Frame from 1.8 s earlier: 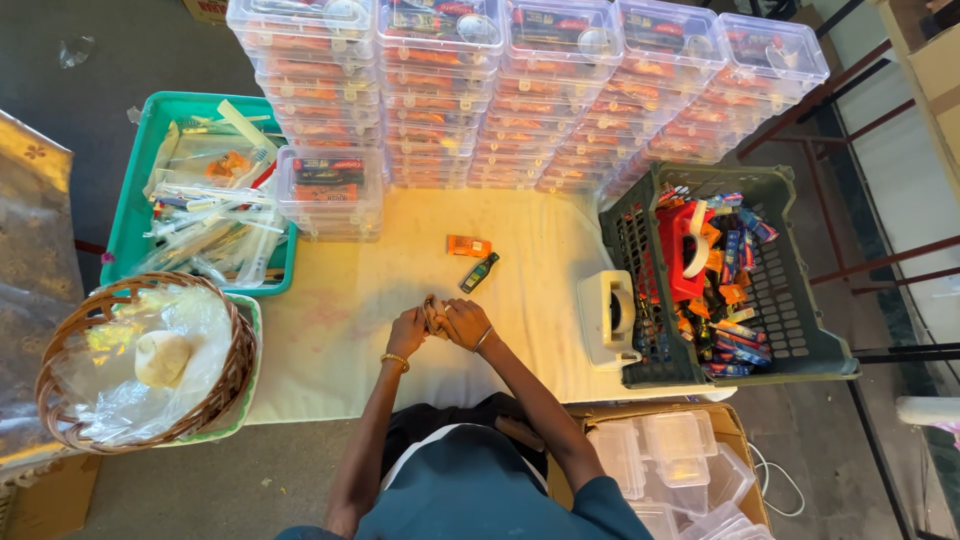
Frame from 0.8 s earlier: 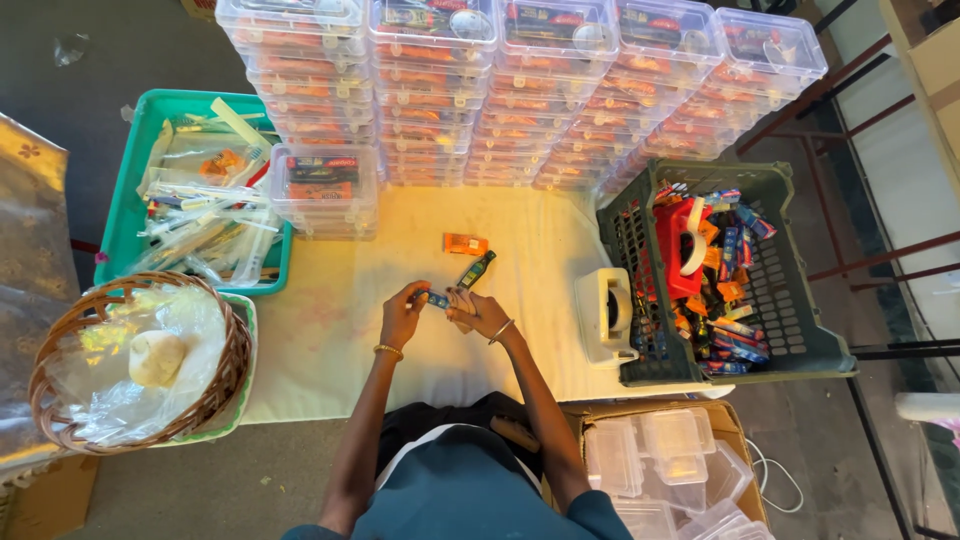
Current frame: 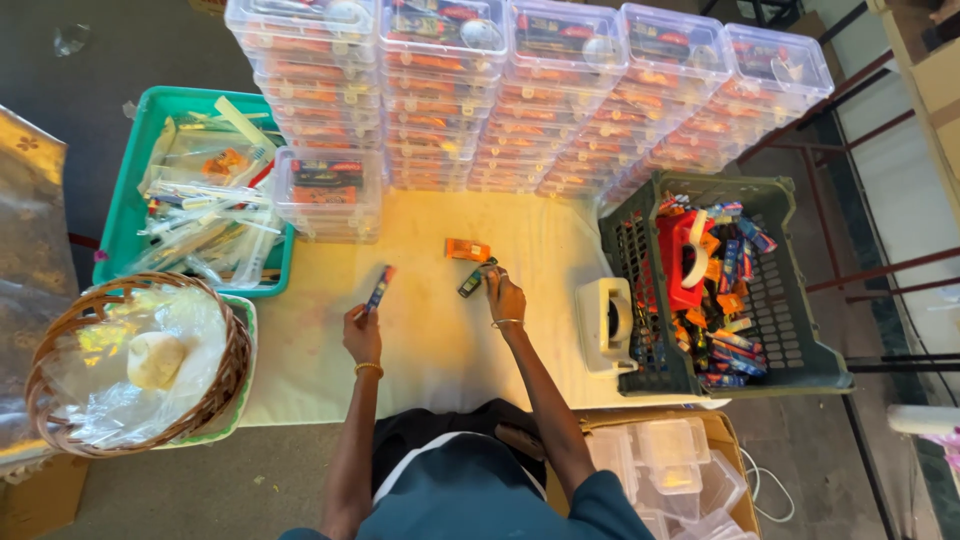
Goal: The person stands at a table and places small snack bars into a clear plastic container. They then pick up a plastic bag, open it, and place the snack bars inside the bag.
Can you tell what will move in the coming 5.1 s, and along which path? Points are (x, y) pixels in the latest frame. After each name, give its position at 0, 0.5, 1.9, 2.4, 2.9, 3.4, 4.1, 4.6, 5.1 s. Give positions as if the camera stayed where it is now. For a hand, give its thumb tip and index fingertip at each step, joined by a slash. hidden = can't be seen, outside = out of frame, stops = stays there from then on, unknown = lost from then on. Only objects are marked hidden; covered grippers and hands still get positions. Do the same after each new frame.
small orange packet: (466, 251) (468, 272) (476, 296) (440, 276) (452, 308) (447, 299) (439, 271) (452, 290) (459, 312)
brown wiping cloth: (492, 276) (463, 274) (479, 283) (441, 289) (452, 300) (450, 286) (449, 279) (456, 274) (468, 289)
left hand: (381, 308)/(374, 307) (401, 324)/(390, 311) (455, 289)/(469, 283) (419, 277)/(450, 272) (457, 300)/(461, 308) (431, 284)/(449, 284) (462, 275)/(428, 251) (436, 271)/(461, 257) (446, 275)/(473, 277)
right hand: (491, 270)/(494, 267) (463, 291)/(465, 272) (471, 278)/(472, 274) (438, 303)/(433, 290) (451, 307)/(438, 296) (441, 303)/(440, 272) (463, 280)/(450, 260) (461, 274)/(465, 252) (458, 285)/(461, 284)

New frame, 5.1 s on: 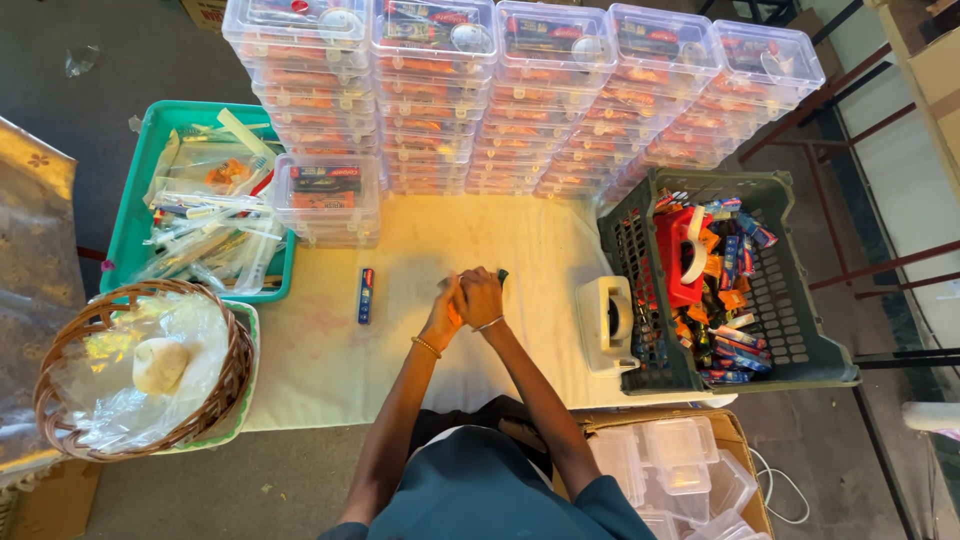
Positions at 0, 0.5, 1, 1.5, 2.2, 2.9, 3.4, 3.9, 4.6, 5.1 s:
small orange packet: (454, 307) (444, 285) (460, 300) (454, 277) (441, 285) (449, 292) (457, 318) (399, 301) (379, 310) (379, 310)
small dark bottle with green cap: (498, 285) (498, 285) (498, 285) (498, 285) (498, 285) (498, 285) (498, 285) (510, 288) (455, 289) (442, 292)
brown wiping cloth: (463, 285) (453, 275) (473, 278) (476, 274) (444, 272) (452, 277) (461, 288) (485, 295) (464, 295) (447, 289)
left hand: (441, 271)/(468, 273) (426, 262)/(455, 266) (467, 284)/(470, 285) (462, 279)/(454, 261) (434, 271)/(447, 274) (429, 275)/(451, 270) (462, 297)/(466, 295) (414, 308)/(393, 292) (445, 294)/(443, 281) (441, 296)/(438, 276)
right hand: (453, 281)/(456, 280) (442, 287)/(434, 273) (482, 269)/(475, 279) (475, 273)/(467, 264) (450, 281)/(450, 254) (458, 280)/(460, 264) (464, 283)/(467, 274) (484, 300)/(492, 277) (473, 284)/(472, 284) (442, 294)/(453, 270)

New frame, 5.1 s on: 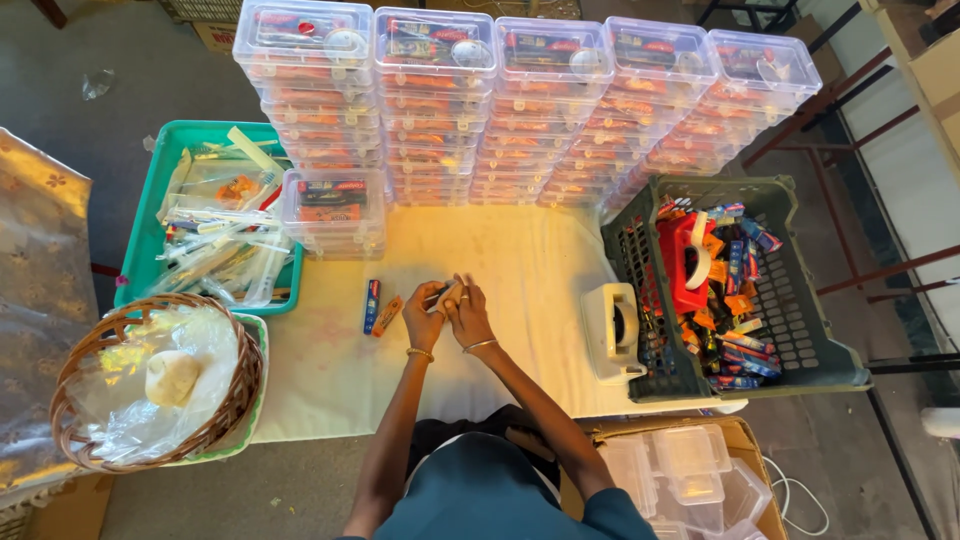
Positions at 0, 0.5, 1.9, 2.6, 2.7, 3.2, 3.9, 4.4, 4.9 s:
small dark bottle with green cap: (446, 294) (450, 294) (448, 302) (456, 314) (450, 308) (444, 302) (455, 302) stops
brown wiping cloth: (453, 294) (459, 307) (457, 303) (461, 330) (458, 324) (458, 316) (468, 304) stops
left hand: (447, 301)/(444, 281) (448, 298)/(444, 280) (450, 301)/(454, 294) (452, 306)/(447, 300) (446, 296)/(442, 290) (441, 295)/(440, 288) (454, 295)/(460, 292) (467, 296)/(465, 296) (454, 294)/(458, 309)
right hand: (449, 299)/(460, 275) (466, 297)/(464, 283) (461, 305)/(463, 290) (463, 299)/(465, 318) (462, 297)/(464, 318) (446, 314)/(460, 320) (454, 318)/(476, 309) (455, 315)/(477, 304) (463, 302)/(478, 289)

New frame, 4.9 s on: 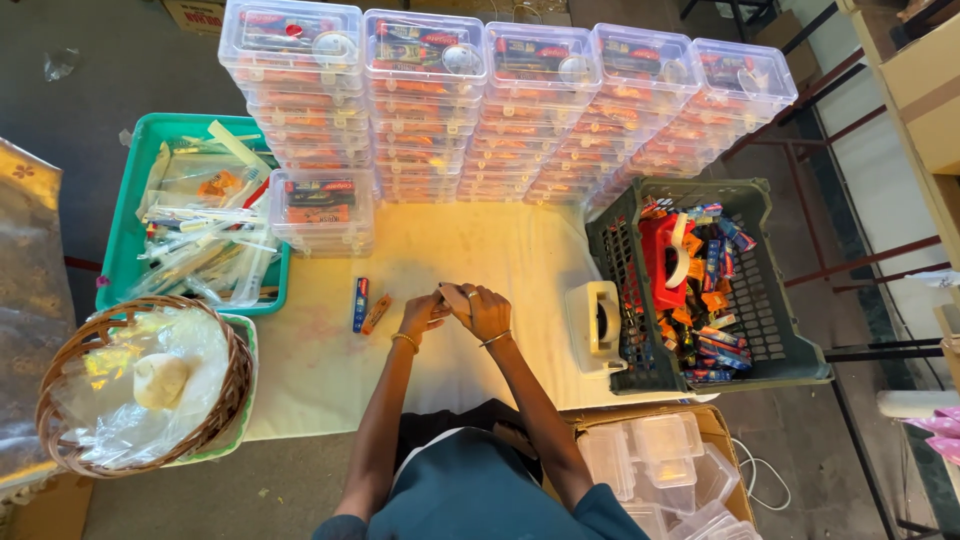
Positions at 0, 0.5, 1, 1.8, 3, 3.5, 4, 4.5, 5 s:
small dark bottle with green cap: (446, 299) (471, 284) (426, 282) (461, 302) (455, 302) (467, 309) (457, 304) (465, 295) (479, 303)
brown wiping cloth: (454, 299) (484, 289) (494, 276) (476, 298) (472, 296) (473, 291) (469, 295) (485, 286) (484, 279)
left hand: (438, 289)/(442, 304) (446, 280)/(447, 266) (430, 280)/(436, 279) (460, 310)/(468, 294) (444, 284)/(446, 292) (457, 302)/(459, 308) (471, 308)/(470, 309) (460, 304)/(458, 290) (478, 309)/(480, 286)
right hand: (449, 299)/(464, 286) (500, 272)/(490, 280) (483, 281)/(497, 267) (482, 286)/(478, 298) (475, 287)/(481, 295) (484, 279)/(483, 297) (481, 285)/(481, 281) (505, 281)/(491, 291) (495, 277)/(490, 271)

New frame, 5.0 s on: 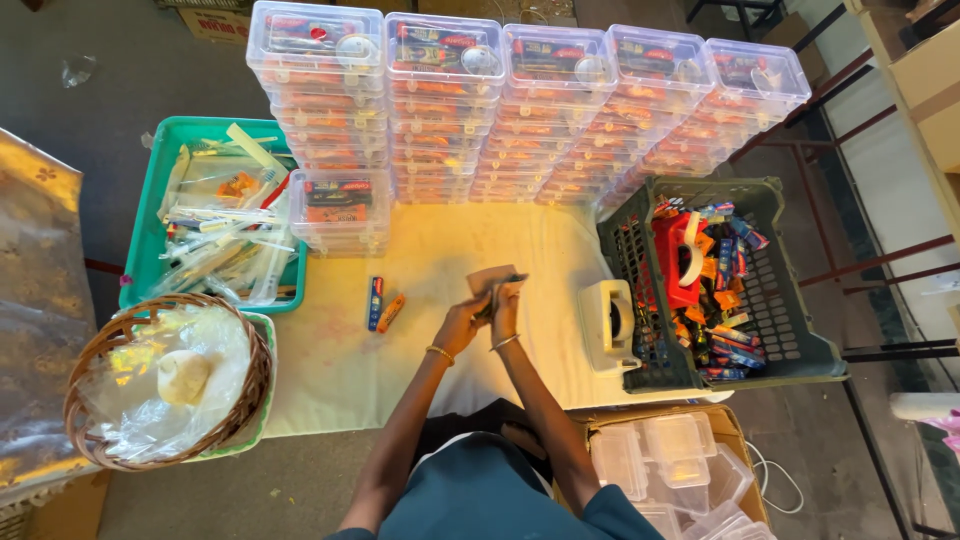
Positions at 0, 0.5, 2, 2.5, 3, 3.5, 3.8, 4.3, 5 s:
small dark bottle with green cap: (486, 305) (478, 312) (491, 298) (469, 280) (447, 300) (451, 314) (454, 319) (471, 339) (329, 329)
brown wiping cloth: (490, 280) (484, 294) (522, 283) (465, 288) (462, 308) (456, 316) (471, 325) (490, 328) (482, 305)
left hand: (484, 310)/(487, 288) (475, 322)/(476, 304) (474, 304)/(475, 302) (466, 314)/(443, 272) (447, 297)/(453, 285) (451, 305)/(444, 313) (443, 310)/(443, 307) (453, 330)/(462, 346) (320, 354)/(318, 355)
right hand: (501, 279)/(496, 272) (482, 282)/(479, 286) (512, 270)/(505, 275) (465, 285)/(458, 297) (442, 322)/(455, 318) (454, 323)/(465, 308) (456, 333)/(465, 338) (498, 313)/(489, 320) (501, 316)/(534, 313)

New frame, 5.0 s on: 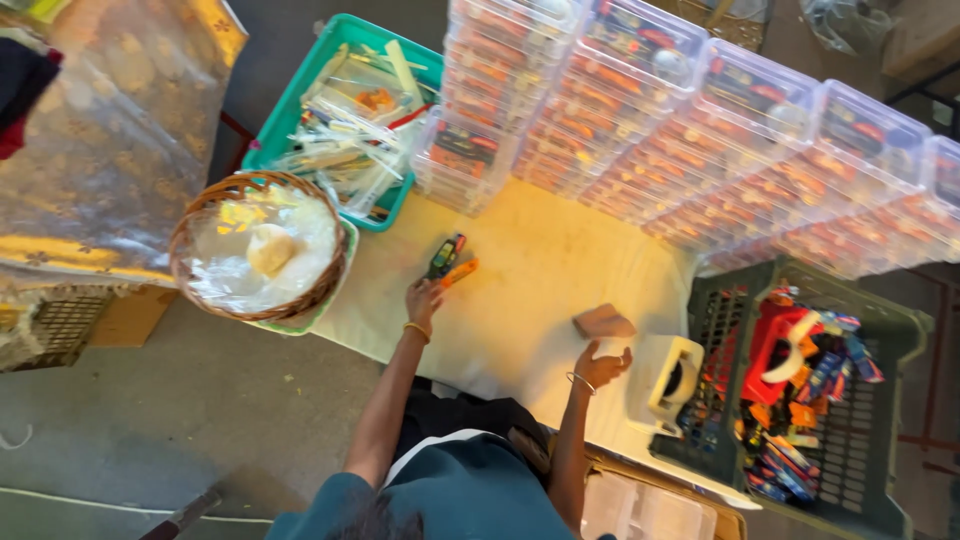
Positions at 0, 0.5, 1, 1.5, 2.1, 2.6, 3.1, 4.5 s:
small dark bottle with green cap: (441, 260) (432, 235) (401, 223) stops
small clear plastic bag: hidden hidden hidden (286, 187) (370, 159) (488, 254) (490, 258) (476, 251)
left hand: (423, 276)/(420, 277) (421, 257)/(421, 240) (315, 232)/(279, 192) (305, 235)/(290, 200) (330, 197)/(305, 170) (456, 267)/(457, 248) (460, 274)/(469, 267) (471, 256)/(458, 263)
right hand: (596, 334)/(629, 349) (481, 291)/(489, 281) (281, 176)/(277, 163) (272, 165)/(274, 164) (395, 134)/(414, 131) (524, 283)/(531, 285) (507, 265)/(504, 269) (478, 269)/(479, 263)

